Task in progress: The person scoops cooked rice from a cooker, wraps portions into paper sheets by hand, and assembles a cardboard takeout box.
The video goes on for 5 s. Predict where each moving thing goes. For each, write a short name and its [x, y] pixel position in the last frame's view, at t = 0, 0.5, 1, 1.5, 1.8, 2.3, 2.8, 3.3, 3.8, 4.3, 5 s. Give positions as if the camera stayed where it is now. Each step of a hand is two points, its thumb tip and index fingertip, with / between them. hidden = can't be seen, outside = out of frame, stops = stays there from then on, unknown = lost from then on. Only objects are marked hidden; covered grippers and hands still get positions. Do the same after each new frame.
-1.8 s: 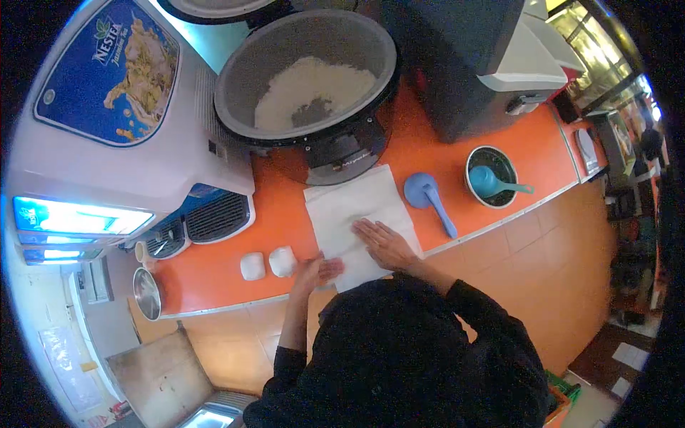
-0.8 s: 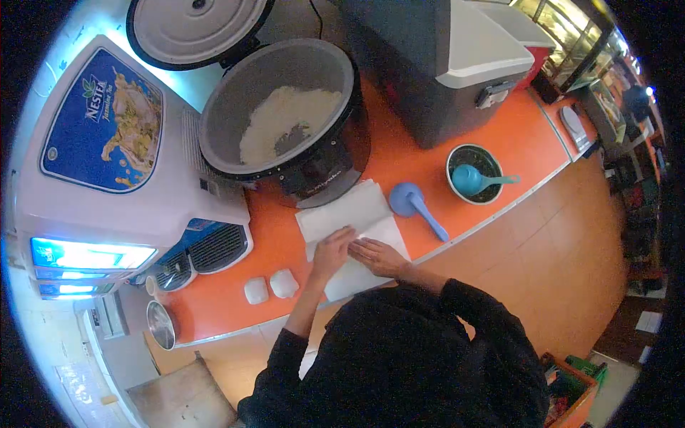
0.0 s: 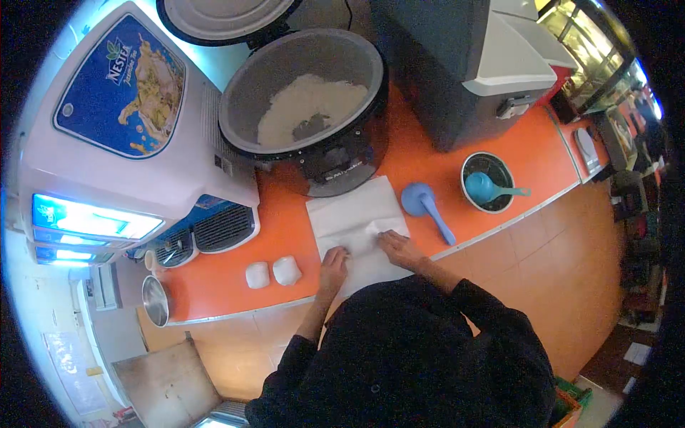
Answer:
blue plastic rice scoop: [424, 204] [424, 204] [424, 204] [424, 204] [424, 204] [424, 204] [424, 204] [325, 37] [327, 108] [331, 125] [301, 115]
white paper rice wrap: [362, 240] [357, 232] [360, 236] [345, 234] [337, 249] [328, 262] [307, 255] [296, 267] stops
left hand: [345, 258]/[345, 252] [339, 236]/[339, 225] [359, 255]/[345, 236] [337, 248]/[324, 231] [332, 248]/[328, 234] [313, 250]/[320, 241] [319, 251]/[303, 244] [343, 254]/[319, 232] [341, 221]/[310, 205] [333, 175]/[324, 167] [332, 175]/[314, 177]
right hand: [385, 249]/[377, 242] [374, 222]/[369, 211] [381, 249]/[375, 230] [369, 239]/[355, 223] [356, 249]/[338, 239] [338, 262]/[320, 244] [431, 223]/[433, 199] [353, 52]/[357, 30] [328, 96]/[323, 95] [341, 109]/[343, 108] [313, 111]/[310, 102]

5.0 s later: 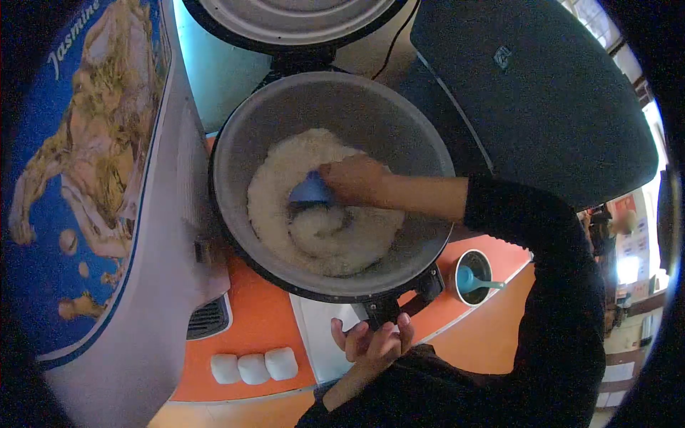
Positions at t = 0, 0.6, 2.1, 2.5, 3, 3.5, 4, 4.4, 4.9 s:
blue plastic rice scoop: [312, 189] [353, 246] [358, 333] [363, 329] [397, 315] [419, 293] stops
left hand: [399, 317]/[387, 325] [399, 314]/[395, 318] [360, 357]/[331, 315] [360, 355]/[330, 314] [363, 362]/[334, 325] [348, 365]/[345, 364] [362, 368]/[355, 360] [353, 367]/[355, 364] [359, 368]/[356, 367]
right hand: [335, 193]/[330, 177] [377, 247]/[372, 228] [381, 345]/[368, 331] [358, 339]/[364, 318] [408, 318]/[411, 301] [379, 354]/[378, 339] [371, 358]/[373, 348] [390, 361]/[391, 351] [380, 358]/[377, 347]

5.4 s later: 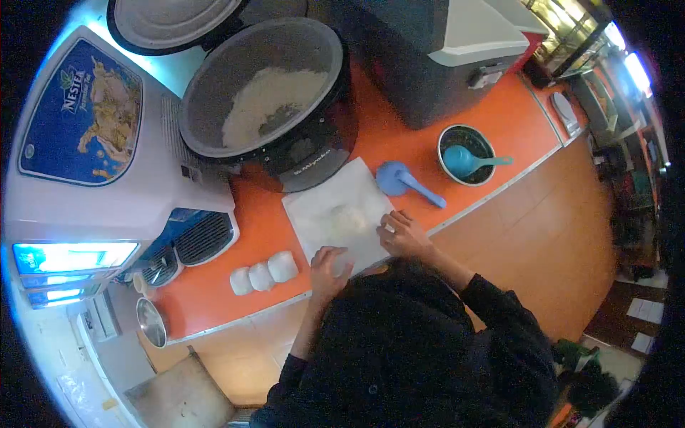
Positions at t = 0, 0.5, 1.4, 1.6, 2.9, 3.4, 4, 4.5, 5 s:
white paper rice wrap: [341, 220] [345, 224] [345, 231] [341, 232] [341, 220] [348, 226] [342, 219] [333, 207] [342, 217]
left hand: [352, 259]/[345, 251] [341, 272]/[340, 261] [317, 254]/[327, 258] [316, 246]/[316, 241] [334, 204]/[337, 197] [355, 237]/[352, 218] [325, 233]/[326, 228] [323, 218]/[319, 207] [340, 235]/[325, 219]
right hand: [383, 239]/[379, 230] [402, 235]/[392, 227] [359, 239]/[339, 225] [360, 241]/[340, 225] [360, 237]/[346, 223] [362, 238]/[353, 231] [366, 218]/[362, 206] [349, 202]/[344, 195] [360, 227]/[353, 205]

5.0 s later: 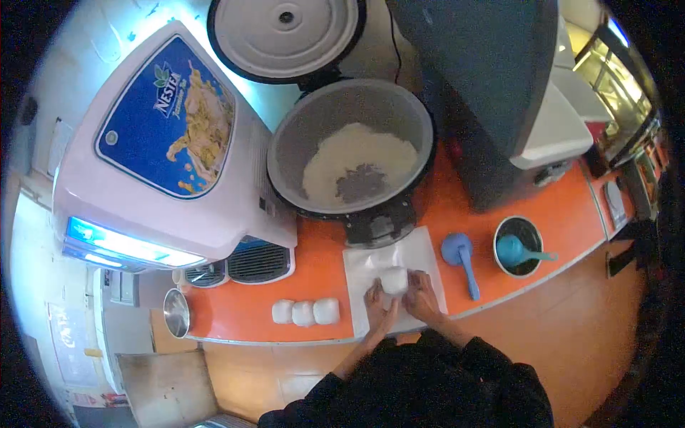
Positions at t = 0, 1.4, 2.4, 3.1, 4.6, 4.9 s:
blue plastic rice scoop: [460, 256] [460, 256] [458, 254] [399, 279] hidden hidden
white paper rice wrap: [394, 280] [366, 298] [266, 328] [263, 316] hidden hidden
left hand: [388, 297]/[379, 280] [376, 294]/[370, 285] [276, 322]/[262, 320] [264, 310]/[252, 309] [533, 378]/[527, 378] [558, 374]/[551, 376]
right hand: [408, 295]/[407, 274] [387, 298]/[373, 286] [460, 276]/[461, 254] [392, 311]/[392, 292] [534, 406]/[528, 407] [558, 398]/[552, 392]

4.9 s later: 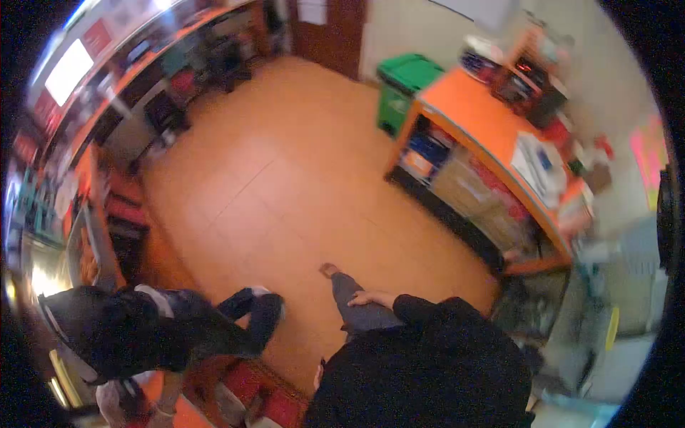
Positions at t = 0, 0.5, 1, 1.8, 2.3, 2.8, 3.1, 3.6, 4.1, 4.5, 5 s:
stack of cardboard takeout boxes: hidden [188, 335] [188, 335] [194, 332] [198, 331] [201, 293] [195, 341] outside outside outside outside
orange and blue takeout box: hidden [174, 340] [174, 340] hidden hidden [185, 305] [160, 355] hidden hidden hidden hidden
left hand: [323, 360]/[330, 355] [273, 292]/[284, 287] [217, 285]/[222, 280] [206, 320]/[213, 320] [198, 352]/[208, 353] [206, 305]/[215, 306] [200, 349]/[219, 362] outside outside outside outside
right hand: [350, 301]/[346, 294] [316, 259]/[320, 262] [263, 249]/[266, 249] [172, 319]/[173, 316] [170, 324]/[178, 327] [183, 291]/[191, 291] [161, 333]/[172, 335] outside outside unknown

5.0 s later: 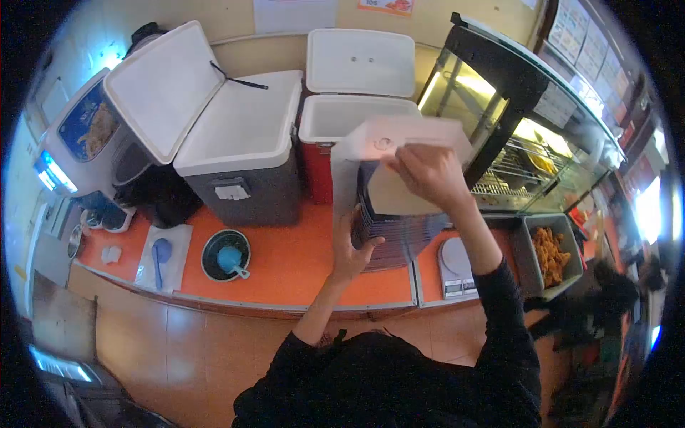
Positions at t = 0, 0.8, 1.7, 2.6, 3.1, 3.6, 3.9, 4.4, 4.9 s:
stack of cardboard takeout boxes: [394, 227] [397, 229] [368, 197] stops
orange and blue takeout box: [405, 184] [423, 185] [500, 281] [580, 349] [567, 344] [540, 327] [531, 330] [535, 331] [529, 329]
left hand: [386, 240]/[359, 208] [388, 241]/[368, 212] [481, 309]/[464, 268] [539, 378]/[558, 328] [527, 366]/[548, 329] [494, 319]/[492, 315] [484, 322]/[484, 320] [484, 320]/[477, 316] [476, 316]/[472, 313]
right hand: [385, 170]/[405, 163] [372, 205]/[382, 202] [484, 313]/[482, 300] [565, 344]/[558, 326] [547, 324]/[535, 322] [532, 317]/[526, 313] [526, 318]/[521, 316] [541, 337]/[539, 321] [532, 340]/[534, 314]

